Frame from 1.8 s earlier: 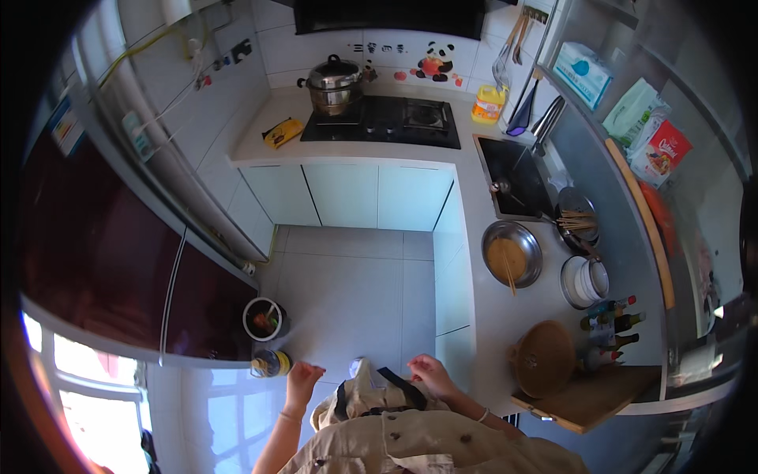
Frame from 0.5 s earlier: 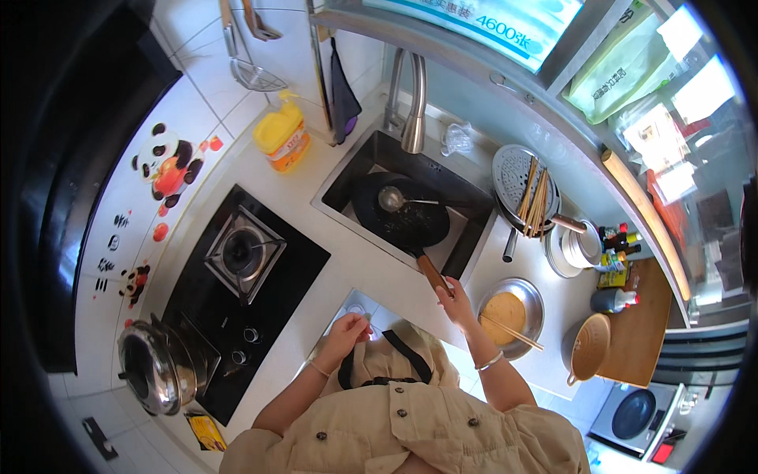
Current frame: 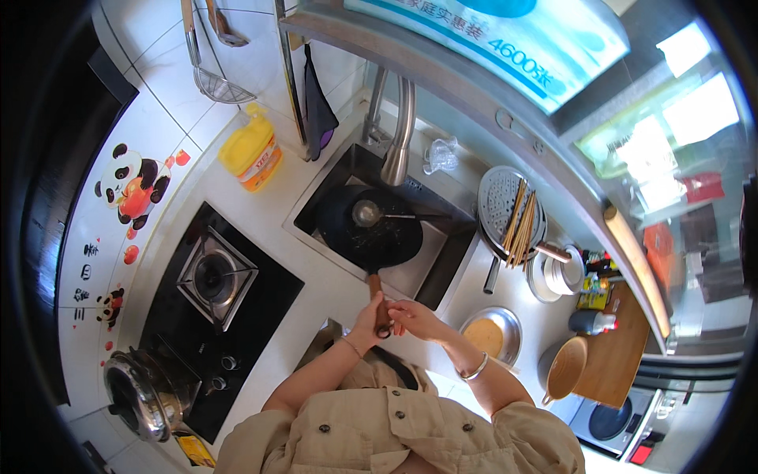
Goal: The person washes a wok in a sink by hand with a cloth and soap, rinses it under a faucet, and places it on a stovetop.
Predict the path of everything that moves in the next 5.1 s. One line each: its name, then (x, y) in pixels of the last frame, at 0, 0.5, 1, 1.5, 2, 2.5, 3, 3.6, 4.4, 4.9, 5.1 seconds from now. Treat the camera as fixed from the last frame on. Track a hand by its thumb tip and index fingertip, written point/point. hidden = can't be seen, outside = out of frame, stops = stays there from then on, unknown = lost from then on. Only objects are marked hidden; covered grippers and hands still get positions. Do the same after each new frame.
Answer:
black wok with wooden handle: (370, 228) (371, 229) (373, 226) (374, 216) (368, 211) (379, 212) (379, 229) (384, 238) stops
steel ladle with black handle: (394, 216) (394, 216) (396, 230) (414, 219) (410, 232) (418, 238) (411, 240) (408, 245) hidden hidden hidden
left hand: (380, 298)/(390, 309) (378, 296)/(383, 304) (391, 293)/(390, 299) (393, 260)/(391, 267) (393, 260)/(391, 267) (389, 258)/(389, 263) (414, 289)/(417, 290) (427, 312)/(429, 323) (269, 138)/(262, 108) (259, 135)/(263, 116) (264, 135)/(263, 114)
right hand: (392, 313)/(388, 308) (433, 231)/(430, 217) (422, 247)/(424, 240) (436, 255)/(437, 250) (429, 266)/(432, 253) (435, 267)/(438, 254) (435, 263)/(435, 248) (436, 271)/(433, 257) (307, 127)/(291, 128) (298, 120)/(282, 118) (314, 147)/(300, 145)

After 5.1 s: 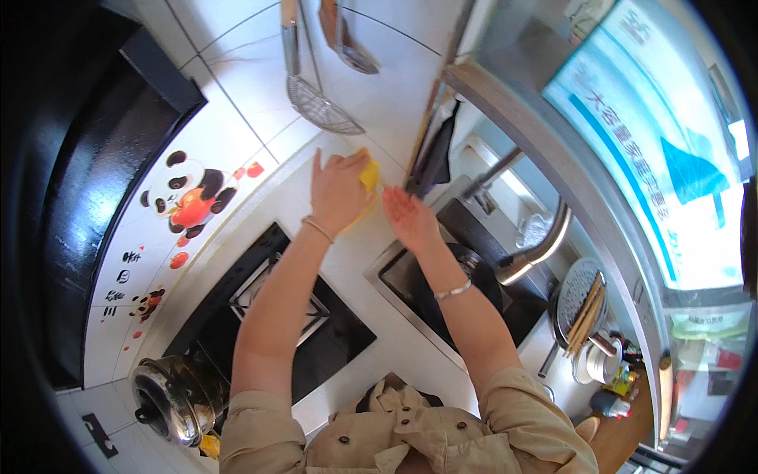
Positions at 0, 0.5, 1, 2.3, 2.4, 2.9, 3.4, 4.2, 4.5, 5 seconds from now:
steel ladle with black handle: hidden (484, 304) (484, 304) (484, 304) (484, 304) (484, 304) (466, 304) (450, 294) (453, 299) (450, 302)
gray-white dishcloth: (534, 231) (534, 231) (534, 231) (534, 231) (534, 231) (534, 231) (534, 231) (534, 231) (534, 231) (511, 243)
left hand: (366, 183)/(368, 156) (408, 318)/(415, 301) (418, 345)/(424, 331) (469, 281)/(461, 266) (472, 276)/(464, 265) (455, 265)/(455, 267) (456, 291)/(457, 288) (458, 304)/(455, 300) (458, 304)/(457, 303) (449, 316)/(452, 312)
right hand: (414, 197)/(399, 192) (530, 237)/(523, 248) (477, 206)/(482, 221) (478, 274)/(461, 266) (483, 277)/(467, 270) (467, 285)/(461, 276) (473, 321)/(472, 311) (492, 282)/(484, 279) (490, 250)/(477, 243) (503, 253)/(505, 245)

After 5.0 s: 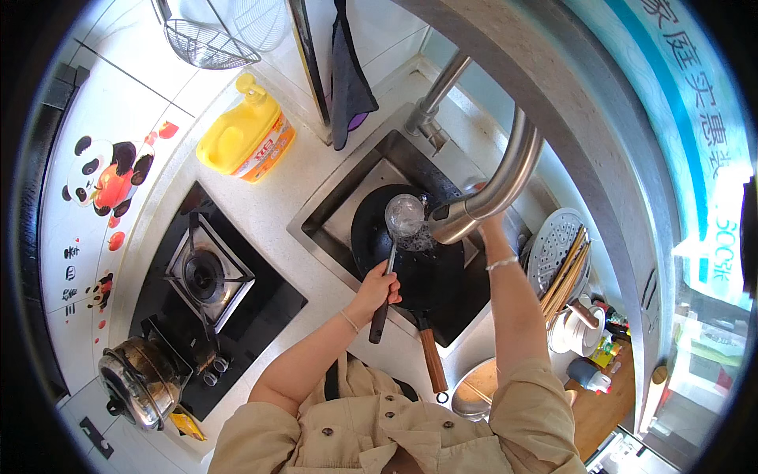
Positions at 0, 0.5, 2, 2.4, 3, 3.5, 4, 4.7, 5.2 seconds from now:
steel ladle with black handle: (392, 258) (407, 267) (391, 280) (399, 277) (401, 279) (403, 282) (397, 289) (394, 271) (407, 287)
gray-white dishcloth: (476, 186) (428, 212) (405, 235) (420, 247) (443, 243) (439, 252) (424, 251) (449, 249) (430, 250)
left hand: (392, 274)/(397, 270) (407, 294)/(413, 273) (391, 302)/(399, 278) (395, 299)/(402, 274) (394, 304)/(403, 284) (393, 308)/(402, 290) (382, 316)/(396, 298) (381, 293)/(382, 299) (391, 308)/(389, 315)
right hand: (467, 197)/(469, 188) (425, 227)/(427, 214) (413, 230)/(414, 222) (423, 244)/(423, 234) (446, 238)/(452, 234) (445, 237)/(455, 231) (428, 241)/(423, 234) (451, 244)/(453, 243) (423, 240)/(420, 234)

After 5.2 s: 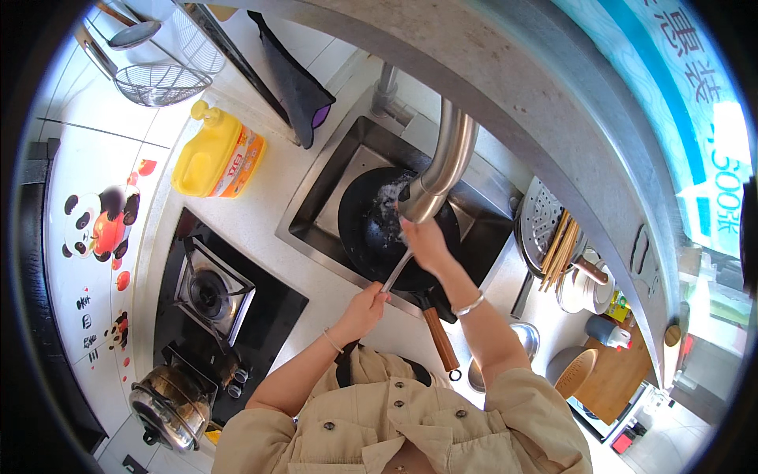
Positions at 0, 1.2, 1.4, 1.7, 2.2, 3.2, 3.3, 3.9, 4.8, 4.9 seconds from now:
steel ladle with black handle: (396, 271) (384, 272) (371, 267) (369, 276) (373, 275) (371, 275) (374, 274) (371, 286) (369, 277) (368, 278)
gray-white dishcloth: (407, 231) (414, 225) (394, 221) (401, 227) (411, 235) hidden hidden (401, 233) (404, 239) (399, 238)
left hand: (385, 295)/(385, 301) (392, 271)/(395, 271) (390, 255)/(394, 251) (396, 262)/(399, 265) (398, 255)/(397, 261) (385, 233)/(391, 238) (387, 235)/(393, 240) (397, 271)/(397, 278) (391, 248)/(388, 255) (388, 242)/(386, 248)
right hand: (405, 221)/(401, 216) (410, 205)/(407, 207) (395, 217)/(392, 209) (378, 219)/(377, 214) (414, 209)/(403, 207) (396, 217)/(392, 204) (401, 211)/(395, 202) (391, 219)/(390, 227) (415, 216)/(406, 211) (402, 221)/(402, 212)

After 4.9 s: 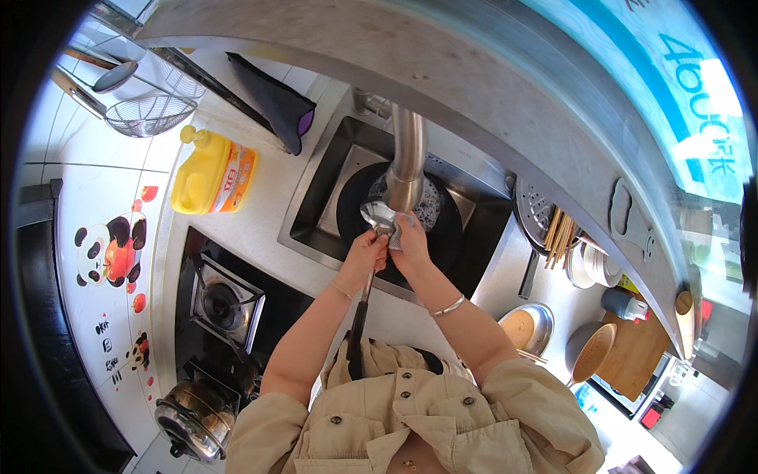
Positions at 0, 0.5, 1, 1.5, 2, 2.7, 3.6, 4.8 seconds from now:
steel ladle with black handle: (371, 273) (397, 242) (393, 251) (402, 243) (383, 212) (394, 201) (350, 202) (379, 204)
gray-white dishcloth: (399, 231) (424, 206) (396, 224) (396, 224) (406, 228) (414, 257) hidden (397, 242)
left hand: (387, 236)/(386, 241) (392, 274)/(398, 270) (392, 275)/(397, 269) (391, 259)/(398, 245) (397, 209)/(396, 200) (392, 180)/(397, 177) (340, 191)/(343, 171) (390, 202)/(378, 185)
right hand: (400, 213)/(399, 205) (431, 187)/(421, 181) (402, 214)/(393, 203) (402, 218)/(389, 218) (412, 215)/(402, 210) (410, 255)/(409, 241) (366, 166)/(351, 168) (385, 206)/(386, 192)

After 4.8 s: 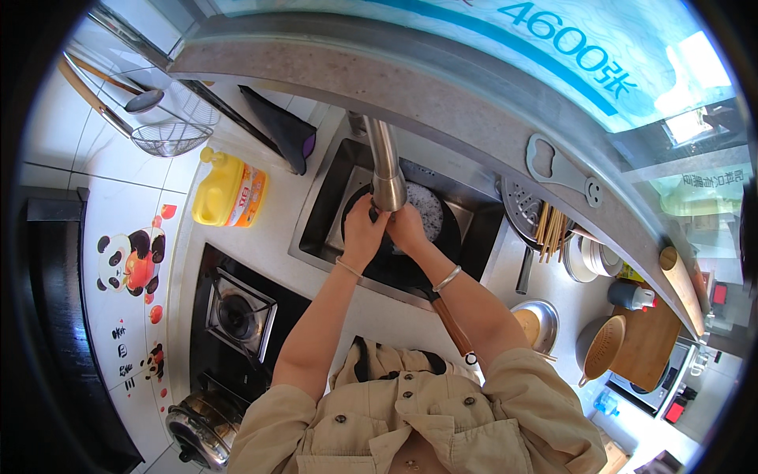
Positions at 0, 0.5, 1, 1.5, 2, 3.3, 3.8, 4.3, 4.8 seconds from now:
steel ladle with black handle: (379, 213) (385, 216) (380, 206) (379, 204) (401, 237) (400, 284) (408, 302) (375, 286) (329, 262)
left hand: (388, 210)/(376, 196) (397, 209)/(390, 199) (372, 202)/(365, 190) (367, 195)/(360, 187) (379, 244)/(380, 236) (356, 297)/(350, 271) (354, 328)/(344, 304) (371, 283)/(361, 263) (323, 255)/(289, 224)
right hand: (385, 215)/(385, 204) (391, 212)/(390, 201) (382, 215)/(387, 205) (384, 211)/(386, 198) (389, 243)/(385, 226) (373, 290)/(349, 280) (373, 310)/(345, 313) (383, 294)/(368, 267) (368, 271)/(367, 235)

